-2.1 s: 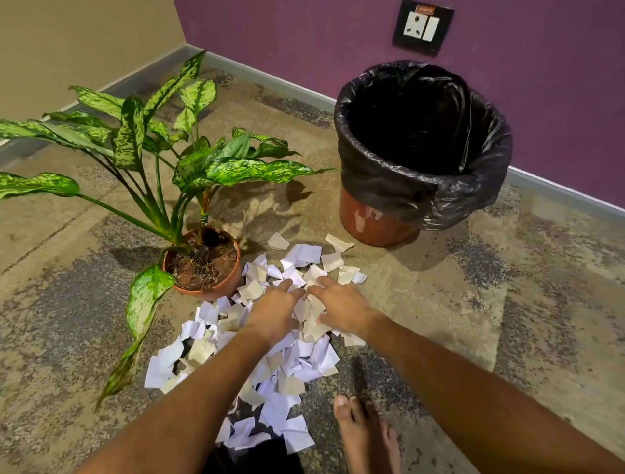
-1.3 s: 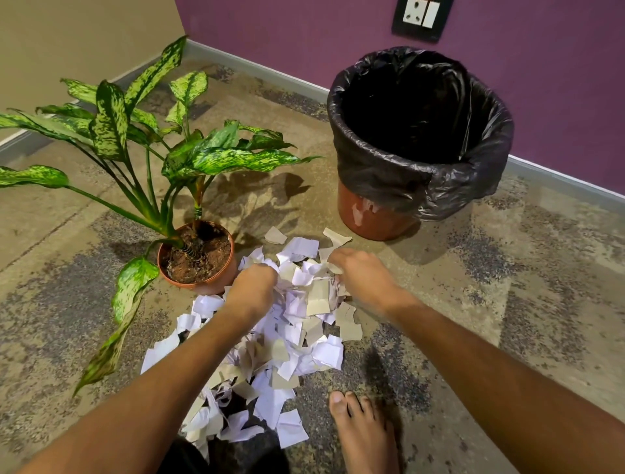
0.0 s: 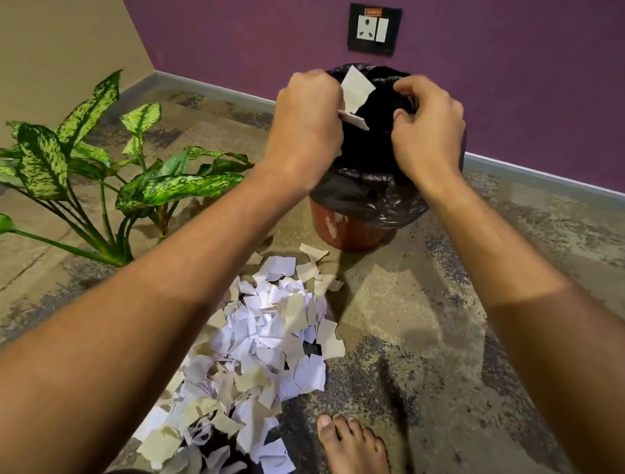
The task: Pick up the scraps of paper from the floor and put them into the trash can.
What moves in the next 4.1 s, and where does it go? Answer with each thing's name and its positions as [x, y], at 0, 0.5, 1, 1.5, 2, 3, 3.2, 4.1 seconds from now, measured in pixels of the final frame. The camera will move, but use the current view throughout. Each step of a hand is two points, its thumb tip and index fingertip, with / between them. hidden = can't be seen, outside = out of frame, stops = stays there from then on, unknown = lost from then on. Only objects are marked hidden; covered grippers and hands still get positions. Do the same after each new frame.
pile of torn paper scraps: [252, 362] [252, 362] [252, 362] [240, 368] [237, 364] [256, 352] stops
handful of paper scraps: hidden hidden hidden hidden [282, 308] [301, 109] [351, 99] hidden
handful of paper scraps: hidden hidden hidden hidden hidden [251, 280] [263, 259] [369, 148]
left hand: [315, 111]/[335, 106] [347, 153]/[367, 120] [294, 296]/[287, 259] [261, 370]/[246, 297] [226, 326]/[241, 304] [247, 277]/[254, 262] [257, 257]/[262, 243] [373, 98]/[382, 71]
right hand: [403, 108]/[399, 75] [383, 121]/[365, 95] [292, 272]/[276, 240] [305, 353]/[272, 298] [288, 316]/[267, 296] [320, 129]/[313, 103] [367, 120]/[362, 87] [408, 130]/[396, 85]

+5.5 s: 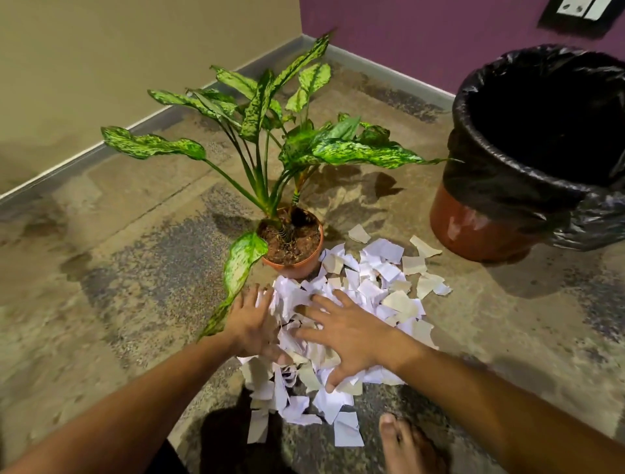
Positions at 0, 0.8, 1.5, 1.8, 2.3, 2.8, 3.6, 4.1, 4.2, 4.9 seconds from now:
pile of torn paper scraps: [337, 313] [355, 290] [372, 292] [387, 294] [387, 294] [387, 294] [387, 294] [387, 294] [387, 294] [381, 288]
handful of paper scraps: [288, 412] [288, 412] [265, 431] [255, 431] [270, 428] [304, 355] [594, 107] [603, 163] hidden hidden
left hand: [286, 356]/[269, 284] [327, 339]/[330, 303] [264, 350]/[271, 309] [254, 414]/[242, 342] [258, 428]/[260, 389] [307, 362]/[304, 352] [560, 94]/[580, 76] [550, 157]/[606, 114] [537, 198]/[581, 168] [303, 325]/[299, 309]
right hand: [329, 387]/[294, 327] [363, 329]/[342, 300] [311, 470]/[262, 410] [307, 406]/[264, 407] [300, 403]/[267, 405] [317, 347]/[314, 351] outside/[605, 84] outside outside [348, 433]/[328, 375]

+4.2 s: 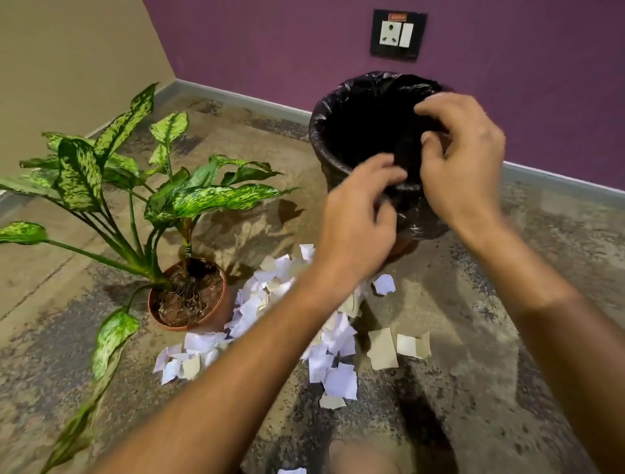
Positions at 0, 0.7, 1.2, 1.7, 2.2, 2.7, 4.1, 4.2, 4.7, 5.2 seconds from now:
pile of torn paper scraps: [293, 313] [304, 312] [300, 312] [302, 308] [311, 301] [297, 307] [309, 317] stops
handful of paper scraps: hidden hidden hidden hidden hidden [256, 331] [388, 103] [398, 117] hidden hidden
handful of paper scraps: hidden hidden hidden hidden hidden [310, 294] [432, 127] [426, 147] hidden hidden
left hand: [378, 207]/[401, 175] [226, 382]/[219, 365] [199, 428]/[152, 348] [207, 411]/[194, 354] [235, 362]/[231, 334] [247, 338]/[253, 320] [371, 115]/[386, 92] [376, 121]/[393, 100] [372, 197]/[396, 170] [267, 371]/[280, 359]
right hand: [434, 133]/[419, 105] outside/[266, 426] [264, 417]/[228, 372] [239, 392]/[194, 376] [285, 338]/[253, 326] [326, 301]/[301, 284] [459, 113]/[452, 89] [459, 116]/[456, 85] [422, 161]/[416, 134] [291, 310]/[281, 294]

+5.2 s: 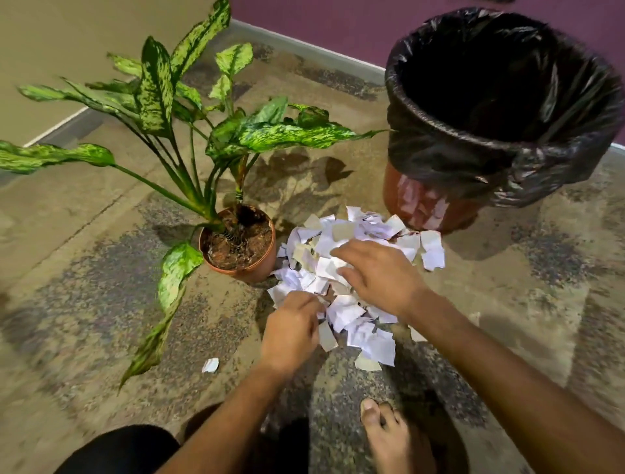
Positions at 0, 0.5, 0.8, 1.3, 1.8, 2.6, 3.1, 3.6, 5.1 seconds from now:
pile of torn paper scraps: [342, 274] [350, 267] [350, 264] [350, 267] [358, 269] stops
handful of paper scraps: hidden hidden hidden [355, 302] [396, 265] [506, 88] hidden hidden hidden
handful of paper scraps: hidden hidden hidden [285, 309] [322, 323] [359, 310] [501, 106] hidden hidden
left hand: [308, 325]/[322, 315] [230, 362]/[207, 345] [221, 360]/[228, 356] [287, 324]/[289, 293] [309, 321]/[321, 318] [351, 314]/[364, 316] [481, 92]/[506, 95] [459, 110]/[513, 70] [338, 298]/[344, 288]
right hand: [341, 268]/[332, 251] [324, 343]/[285, 310] [343, 322]/[308, 311] [373, 306]/[351, 296] [403, 254]/[388, 235] [397, 390]/[390, 409] unknown

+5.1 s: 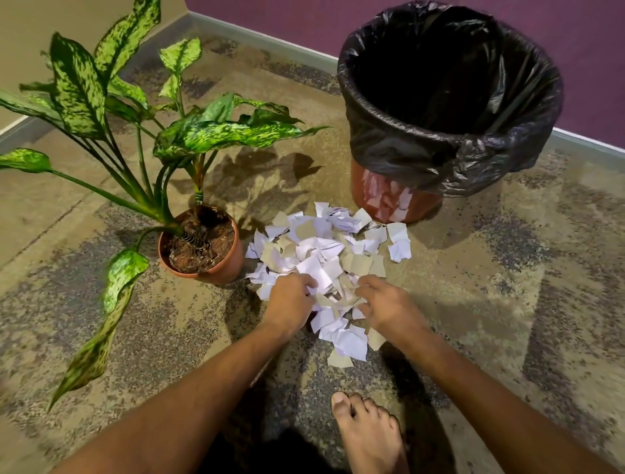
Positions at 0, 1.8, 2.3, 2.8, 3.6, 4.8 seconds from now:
handful of paper scraps: [312, 281] [482, 43] hidden hidden hidden hidden
handful of paper scraps: hidden [395, 316] [395, 316] [385, 325] [340, 321] [444, 54]
handful of paper scraps: hidden [351, 328] [351, 328] [351, 328] [325, 333] [338, 342]
left hand: [306, 295]/[313, 284] [444, 41]/[446, 43] [424, 126]/[448, 110] [336, 298]/[338, 267] [317, 342]/[320, 310] [321, 328]/[331, 325]

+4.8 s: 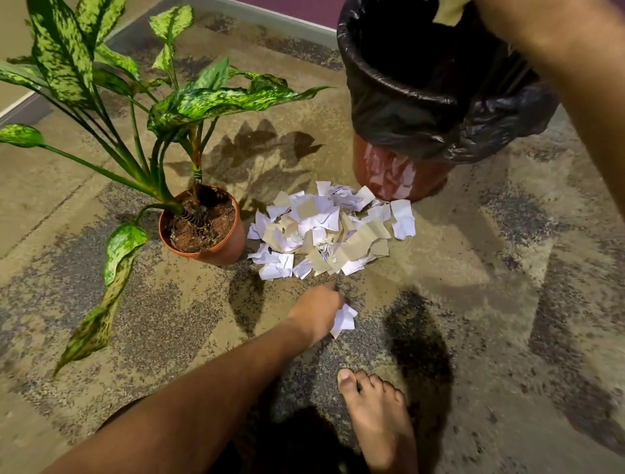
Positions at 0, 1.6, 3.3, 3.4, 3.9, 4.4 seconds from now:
pile of torn paper scraps: [327, 233] [338, 230] [318, 224] [320, 225] [316, 223] [315, 257]
handful of paper scraps: [342, 319] [344, 197] hidden hidden hidden hidden
left hand: [325, 306]/[335, 303] [336, 203]/[341, 197] [303, 275]/[283, 217] [301, 277]/[280, 214] [297, 269]/[303, 211] [288, 294]/[299, 265]
right hand: [355, 374]/[362, 365] [386, 252]/[361, 233] [351, 241]/[352, 194] [356, 260]/[358, 201] [337, 267]/[319, 211] [366, 282]/[344, 238]

